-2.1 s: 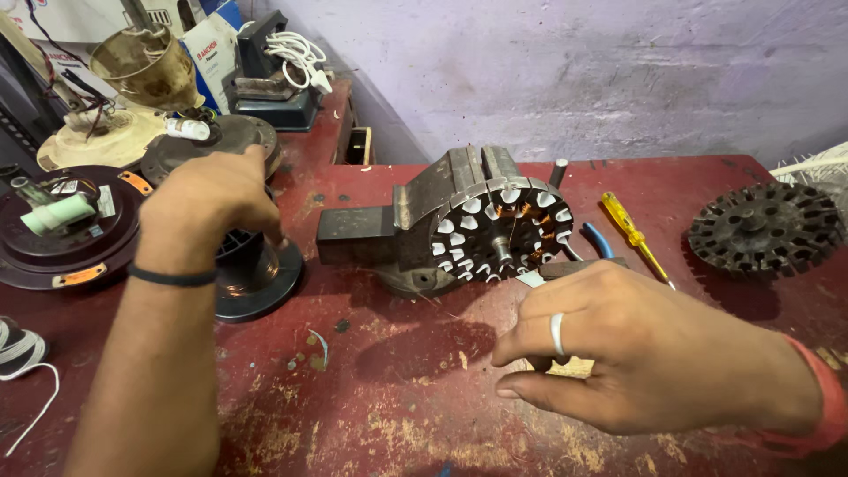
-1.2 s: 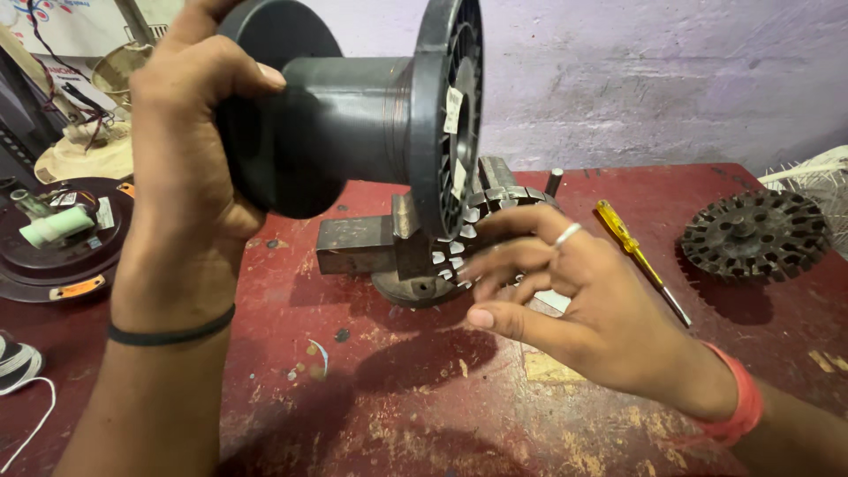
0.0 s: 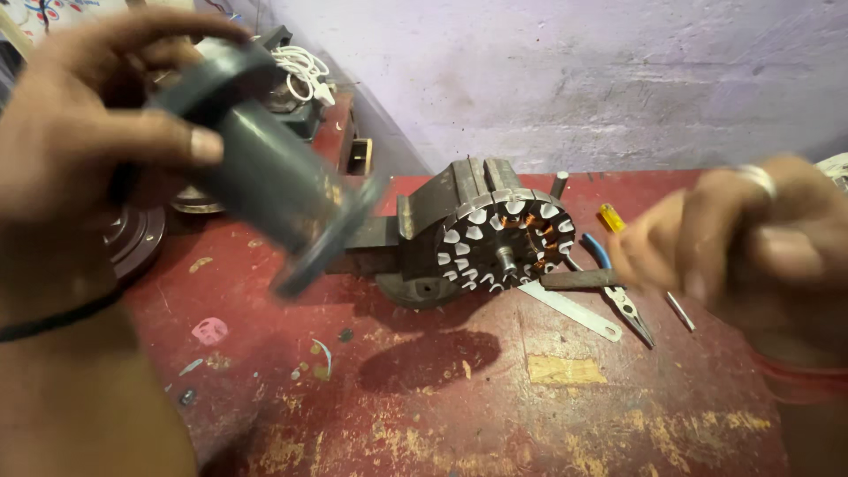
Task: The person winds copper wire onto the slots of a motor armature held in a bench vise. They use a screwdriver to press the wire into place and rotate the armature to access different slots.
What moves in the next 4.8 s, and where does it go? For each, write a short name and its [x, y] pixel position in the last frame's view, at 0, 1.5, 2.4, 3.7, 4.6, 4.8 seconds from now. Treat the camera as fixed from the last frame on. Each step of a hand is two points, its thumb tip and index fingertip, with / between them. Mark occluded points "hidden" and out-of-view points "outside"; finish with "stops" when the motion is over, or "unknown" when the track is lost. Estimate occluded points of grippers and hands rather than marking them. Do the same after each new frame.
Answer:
black plastic wire spool: [262, 170] [352, 295] [211, 275] [256, 276] [243, 262] [243, 262]
left hand: [200, 147]/[214, 55] [213, 292]/[362, 167] [249, 262]/[277, 193] [292, 258]/[292, 201] [519, 252]/[513, 206] [515, 250]/[524, 208]
right hand: [762, 248]/[706, 303] [467, 336]/[444, 324] [574, 462]/[593, 444] [545, 329]/[542, 324] [548, 260]/[536, 248] [552, 280]/[538, 269]

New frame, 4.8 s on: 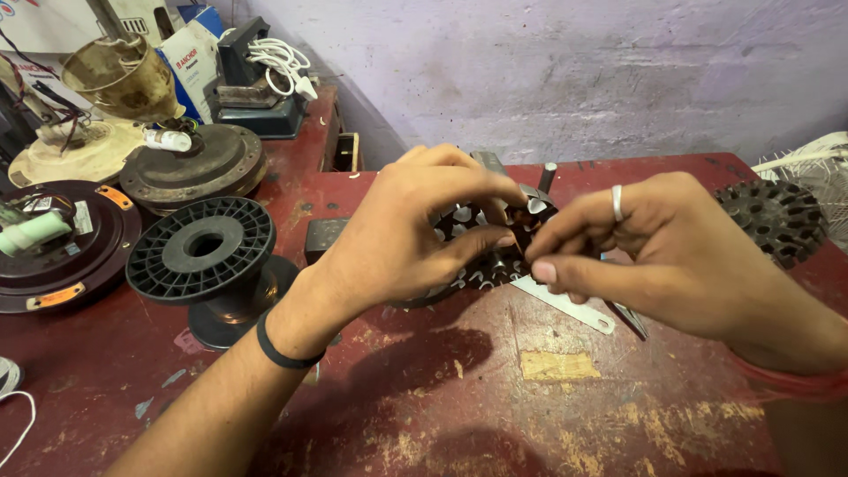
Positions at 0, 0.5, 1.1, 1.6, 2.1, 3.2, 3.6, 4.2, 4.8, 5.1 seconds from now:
thin copper wire strand: [521, 245] [518, 206] [514, 201] [514, 224] [504, 231] [499, 249] [505, 257] [502, 265] [506, 237] [481, 279]
left hand: [509, 246]/[518, 203] [498, 246]/[480, 213] [490, 232]/[499, 183] [470, 229]/[486, 189] [471, 244]/[493, 206] [467, 232]/[477, 200] [503, 234]/[486, 202] [505, 231]/[500, 189] [494, 230]/[501, 178] [489, 228]/[495, 176]
right hand: [549, 276]/[534, 265] [544, 209]/[533, 199] [529, 213]/[529, 191] [541, 221]/[536, 207] [527, 225]/[533, 219] [529, 257]/[525, 248] [523, 271]/[521, 260] [507, 352]/[510, 347] [547, 204]/[534, 166] [522, 220]/[511, 173]

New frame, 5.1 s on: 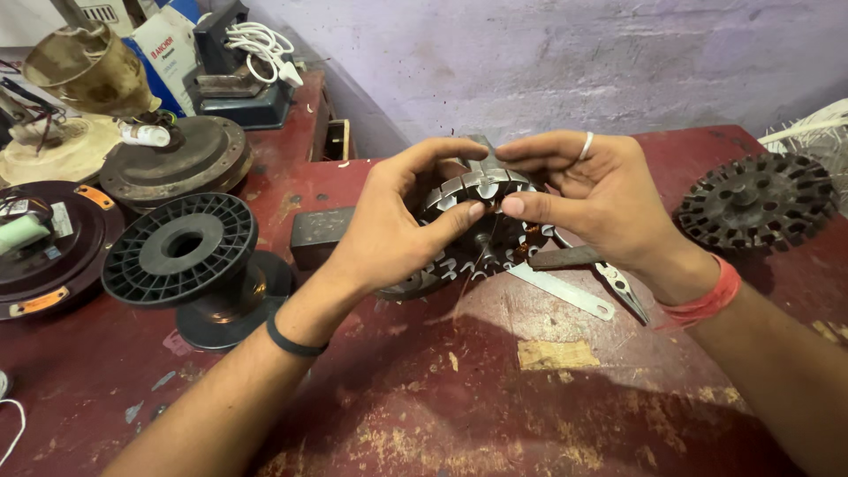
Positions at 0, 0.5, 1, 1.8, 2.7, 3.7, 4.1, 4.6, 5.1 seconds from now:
thin copper wire strand: [473, 268] [479, 274] [471, 284] [473, 277] [497, 236] [515, 258] [504, 193] [492, 194] [477, 203]
left hand: [479, 212]/[484, 155] [489, 207]/[488, 165] [478, 212]/[474, 168] [458, 206]/[454, 158] [477, 210]/[468, 158] [497, 262]/[501, 236] [495, 225]/[494, 176] [480, 218]/[487, 154] [472, 242]/[476, 161]
right hand: [515, 203]/[503, 152] [509, 206]/[510, 154] [507, 207]/[505, 155] [497, 208]/[510, 146] [513, 199]/[516, 145] [551, 309]/[542, 309] [515, 202]/[514, 167] [501, 210]/[499, 152] [494, 221]/[489, 145]

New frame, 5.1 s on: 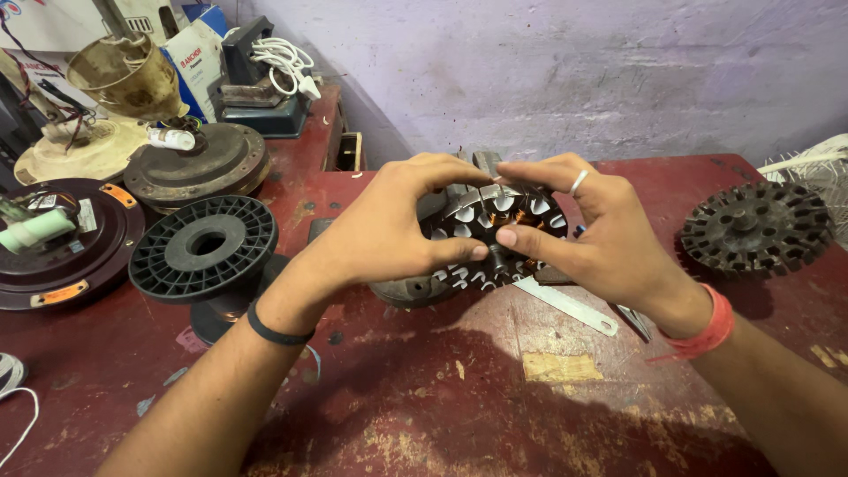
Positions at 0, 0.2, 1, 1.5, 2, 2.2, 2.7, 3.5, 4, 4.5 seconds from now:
thin copper wire strand: [488, 220] [508, 232] [503, 264] [507, 258] [452, 303] [454, 312] [499, 227] [503, 227] [497, 229] [496, 225]
left hand: [483, 256]/[488, 182] [482, 268]/[493, 193] [495, 227]/[491, 204] [498, 232]/[494, 194] [484, 219]/[492, 186] [487, 223]/[491, 192] [495, 230]/[497, 190] [491, 231]/[496, 194] [494, 230]/[489, 188] [489, 226]/[488, 184]
right hand: [504, 237]/[500, 168] [529, 215]/[541, 163] [515, 279]/[518, 269] [493, 368]/[507, 366] [543, 208]/[539, 155] [522, 225]/[509, 196] [516, 228]/[510, 204] [523, 223]/[509, 206] [508, 225]/[502, 206] [508, 224]/[503, 205]

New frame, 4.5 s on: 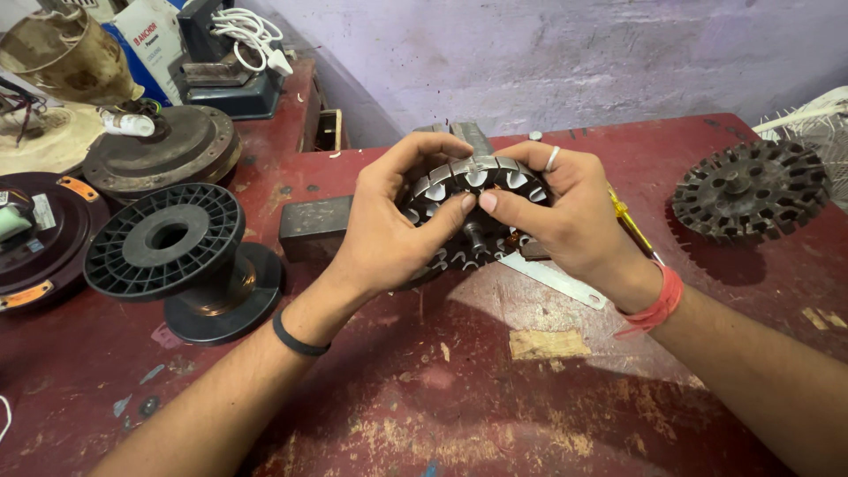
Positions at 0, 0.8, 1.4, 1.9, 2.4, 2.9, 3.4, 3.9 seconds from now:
motor armature with white slot liners: [477, 215] [480, 209] [482, 210] [482, 210] [486, 199] [478, 205] stops
thin copper wire strand: [476, 199] [480, 197] hidden hidden [490, 208] [488, 185] [486, 177] [476, 191]
left hand: [467, 200]/[465, 154] [469, 195]/[455, 151] [409, 156]/[416, 139] [373, 121]/[433, 53] [464, 271]/[497, 235] [477, 206]/[465, 166] [476, 186]/[486, 139] [465, 184]/[471, 147]
right hand: [489, 197]/[483, 177] [491, 196]/[483, 170] [525, 156]/[527, 134] [473, 257]/[472, 248] [522, 394]/[515, 365] [500, 195]/[505, 177] [494, 197]/[501, 150] [490, 198]/[479, 157]

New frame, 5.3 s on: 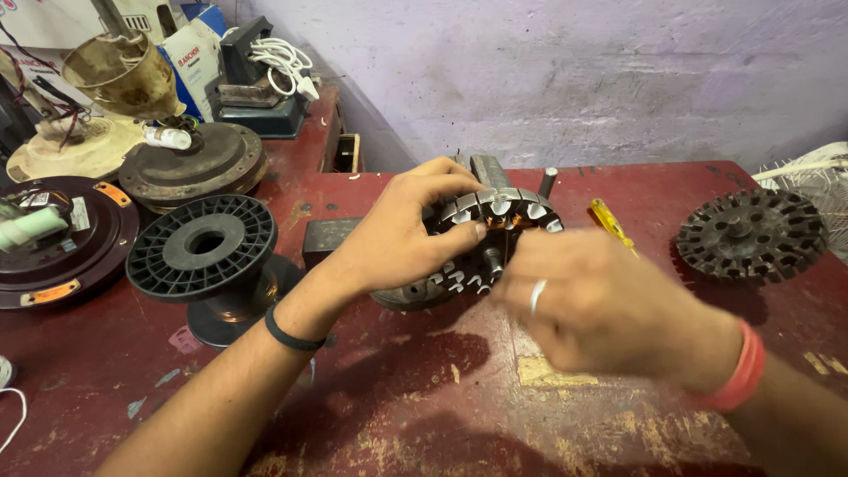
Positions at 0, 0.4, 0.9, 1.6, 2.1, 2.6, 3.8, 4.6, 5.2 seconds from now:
yellow screwdriver: [613, 228] [613, 228] [613, 228] [613, 228] [613, 228] [613, 228] [613, 228] [636, 255] [638, 250]
thin copper wire strand: [505, 254] [482, 286] [491, 231] [489, 230] [491, 231] [490, 227] hidden hidden hidden
left hand: [481, 231]/[486, 196] [489, 228]/[494, 190] [484, 227]/[487, 181] [478, 223]/[475, 190] [486, 231]/[478, 184] [482, 229]/[464, 176] [498, 229]/[477, 158] [495, 231]/[482, 159] [490, 250]/[497, 159]
right hand: [519, 312]/[514, 311] [494, 417]/[466, 402] [510, 232]/[505, 173] [501, 228]/[522, 171] [503, 229]/[534, 169] [506, 228]/[534, 175] [589, 270]/[583, 244] [604, 241]/[616, 225] [617, 255]/[625, 231]

